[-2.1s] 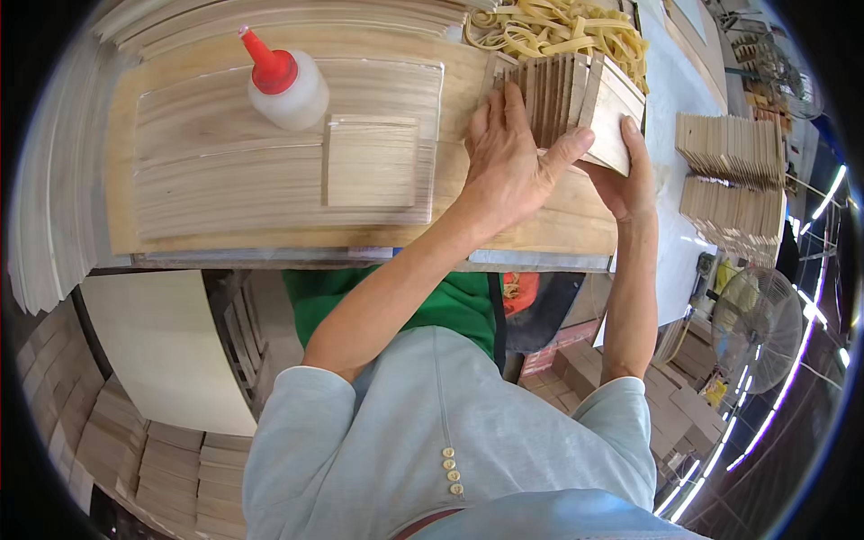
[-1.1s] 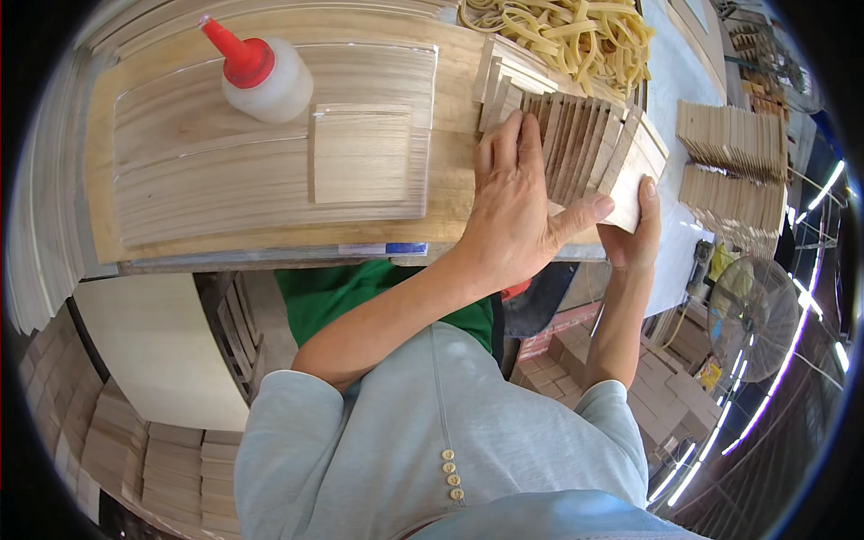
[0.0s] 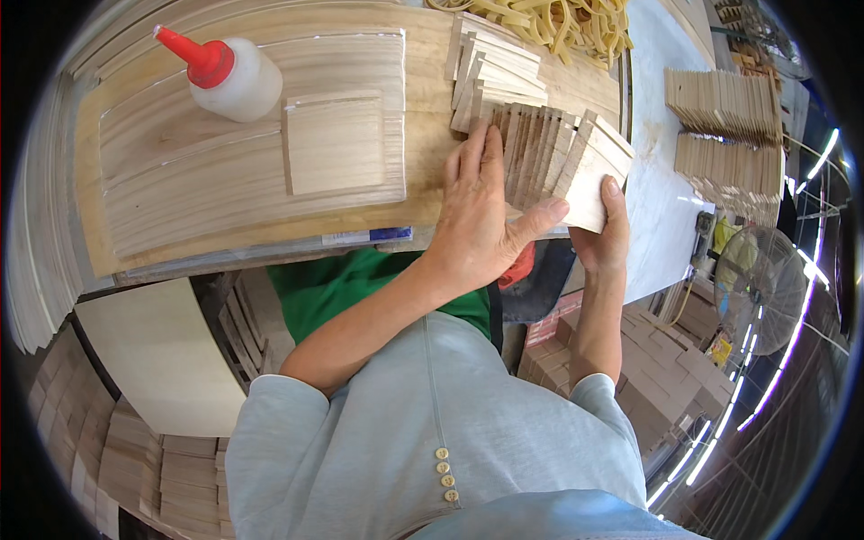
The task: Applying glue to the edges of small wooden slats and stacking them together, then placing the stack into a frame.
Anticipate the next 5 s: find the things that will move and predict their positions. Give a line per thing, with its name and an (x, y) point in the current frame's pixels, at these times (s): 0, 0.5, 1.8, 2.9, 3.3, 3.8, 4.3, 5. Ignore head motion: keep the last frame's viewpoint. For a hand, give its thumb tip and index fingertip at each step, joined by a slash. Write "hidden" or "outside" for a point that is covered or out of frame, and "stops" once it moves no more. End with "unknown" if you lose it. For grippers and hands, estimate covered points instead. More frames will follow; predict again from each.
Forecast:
stack of small wooden slats: (563, 162) (558, 162) (565, 201) (552, 221) (549, 220) (602, 220) (625, 104) (624, 104)
left hand: (561, 216)/(484, 134) (556, 212)/(481, 132) (558, 254)/(488, 167) (541, 274)/(488, 197) (535, 267)/(483, 195) (591, 266)/(559, 190) (626, 124)/(573, 88) (623, 129)/(583, 95)

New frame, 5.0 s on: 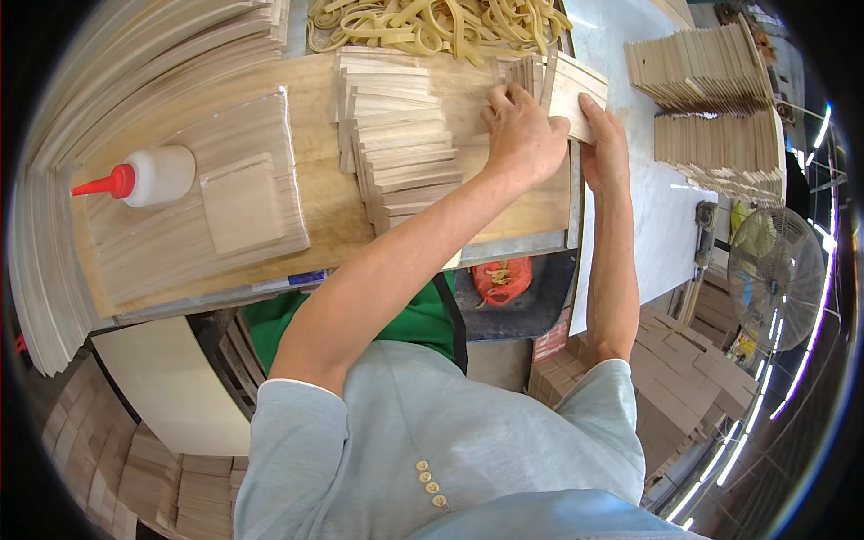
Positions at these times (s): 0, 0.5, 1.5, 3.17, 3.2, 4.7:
stack of small wooden slats: (562, 94) (562, 93) (565, 136) (569, 180) (569, 180) (563, 198)
left hand: (559, 124)/(511, 95) (559, 126)/(511, 96) (561, 178)/(505, 127) (558, 225)/(515, 165) (558, 225)/(515, 165) (553, 249)/(519, 184)
right hand: (586, 96)/(571, 92) (585, 96)/(572, 93) (580, 136)/(570, 128) (580, 181)/(579, 169) (579, 182)/(579, 169) (572, 200)/(584, 185)

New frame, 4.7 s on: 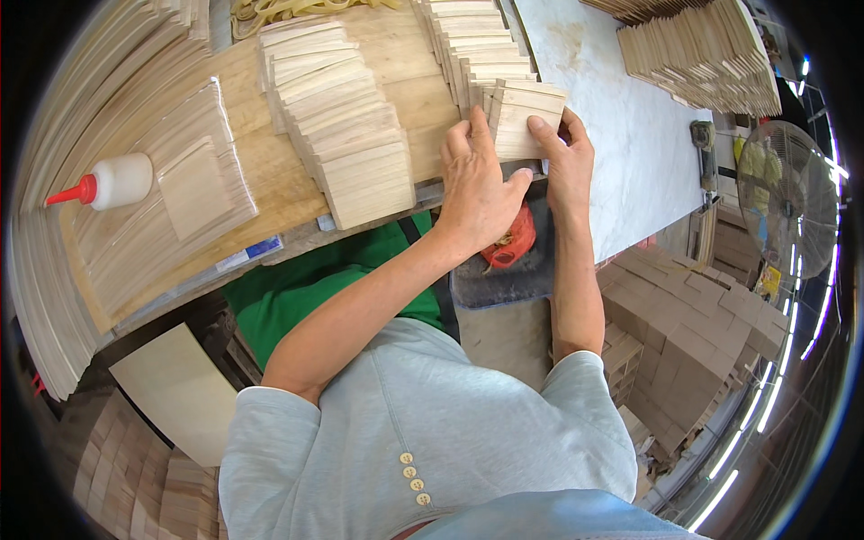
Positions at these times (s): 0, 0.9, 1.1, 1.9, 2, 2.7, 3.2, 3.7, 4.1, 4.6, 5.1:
stack of small wooden slats: (524, 119) (522, 127) (527, 136) (540, 155) (529, 169) (464, 196) (597, 73) (587, 41) (470, 154) (487, 163) (376, 193)
left hand: (522, 174)/(469, 112) (518, 181)/(473, 117) (524, 194)/(478, 128) (528, 223)/(492, 147) (511, 236)/(480, 160) (438, 240)/(433, 201) (421, 276)/(429, 250) (378, 276)/(381, 248) (369, 269)/(374, 244) (385, 253)/(399, 229) (380, 258)/(397, 208)
right hand: (534, 119)/(549, 107) (529, 127)/(547, 114) (535, 137)/(556, 121) (557, 153)/(569, 131) (555, 166)/(562, 142) (496, 205)/(496, 173) (619, 99)/(613, 90) (611, 59)/(607, 56) (510, 174)/(504, 154) (523, 184)/(523, 162) (420, 206)/(421, 185)

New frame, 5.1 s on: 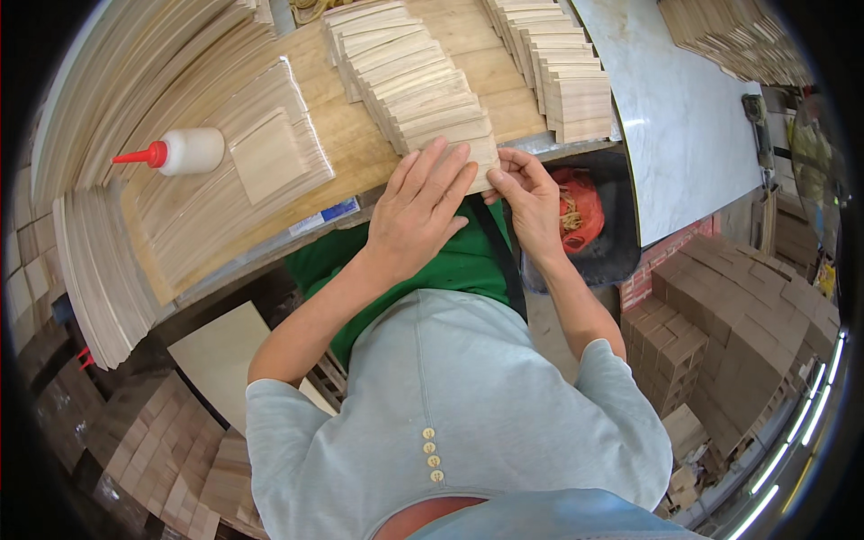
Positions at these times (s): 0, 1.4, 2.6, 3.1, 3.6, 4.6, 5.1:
white glue bottle with red nozzle: (185, 151) (197, 142) outside outside outside outside outside
stack of small wooden slats: (452, 154) (431, 143) stops
left hand: (457, 222)/(474, 168) (459, 188)/(471, 151) (461, 188)/(474, 162) (459, 180)/(469, 150) (446, 156)/(433, 62) (451, 167)/(441, 66) unknown
right hand: (494, 171)/(494, 151) (223, 186)/(208, 113) outside outside outside outside outside

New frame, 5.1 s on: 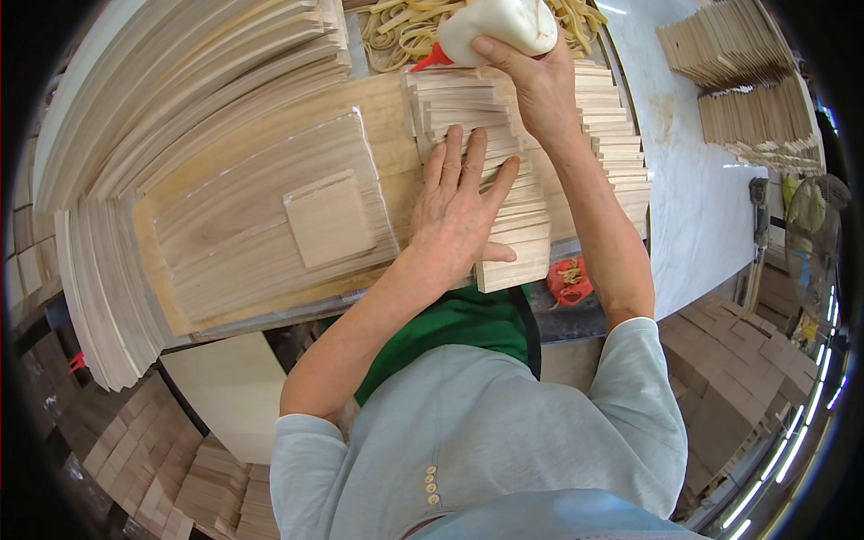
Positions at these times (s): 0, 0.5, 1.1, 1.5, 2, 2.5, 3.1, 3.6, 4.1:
white glue bottle with red nozzle: (491, 27) (559, 41) (517, 57) (549, 64) (578, 86) (538, 91) (604, 95) (588, 122) (549, 125)
right hand: (478, 40)/(503, 2) (551, 48)/(568, 21) (503, 74)/(530, 35) (532, 80)/(563, 43) (571, 99)/(592, 66) (517, 111)/(554, 66) (587, 111)/(617, 73) (581, 141)/(603, 99) (530, 150)/(563, 98)

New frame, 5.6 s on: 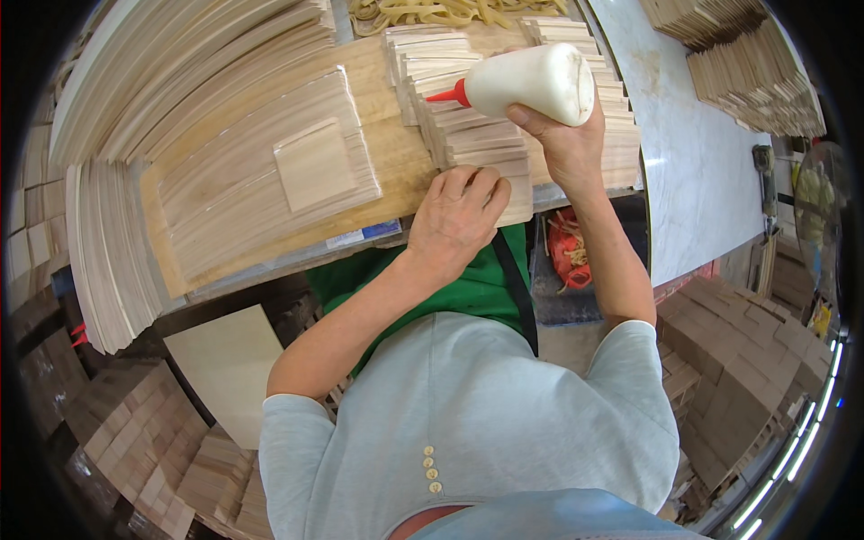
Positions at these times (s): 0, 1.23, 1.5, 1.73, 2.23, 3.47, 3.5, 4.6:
white glue bottle with red nozzle: (524, 84) (534, 103) (572, 106) (610, 108) (549, 131) (568, 149) (564, 149) (629, 164)
right hand: (500, 112)/(537, 56) (509, 128)/(545, 72) (551, 123)/(585, 77) (594, 121)/(627, 87) (527, 156)/(563, 100) (551, 171)/(586, 122) (543, 171)/(580, 120) (608, 174)/(649, 141)

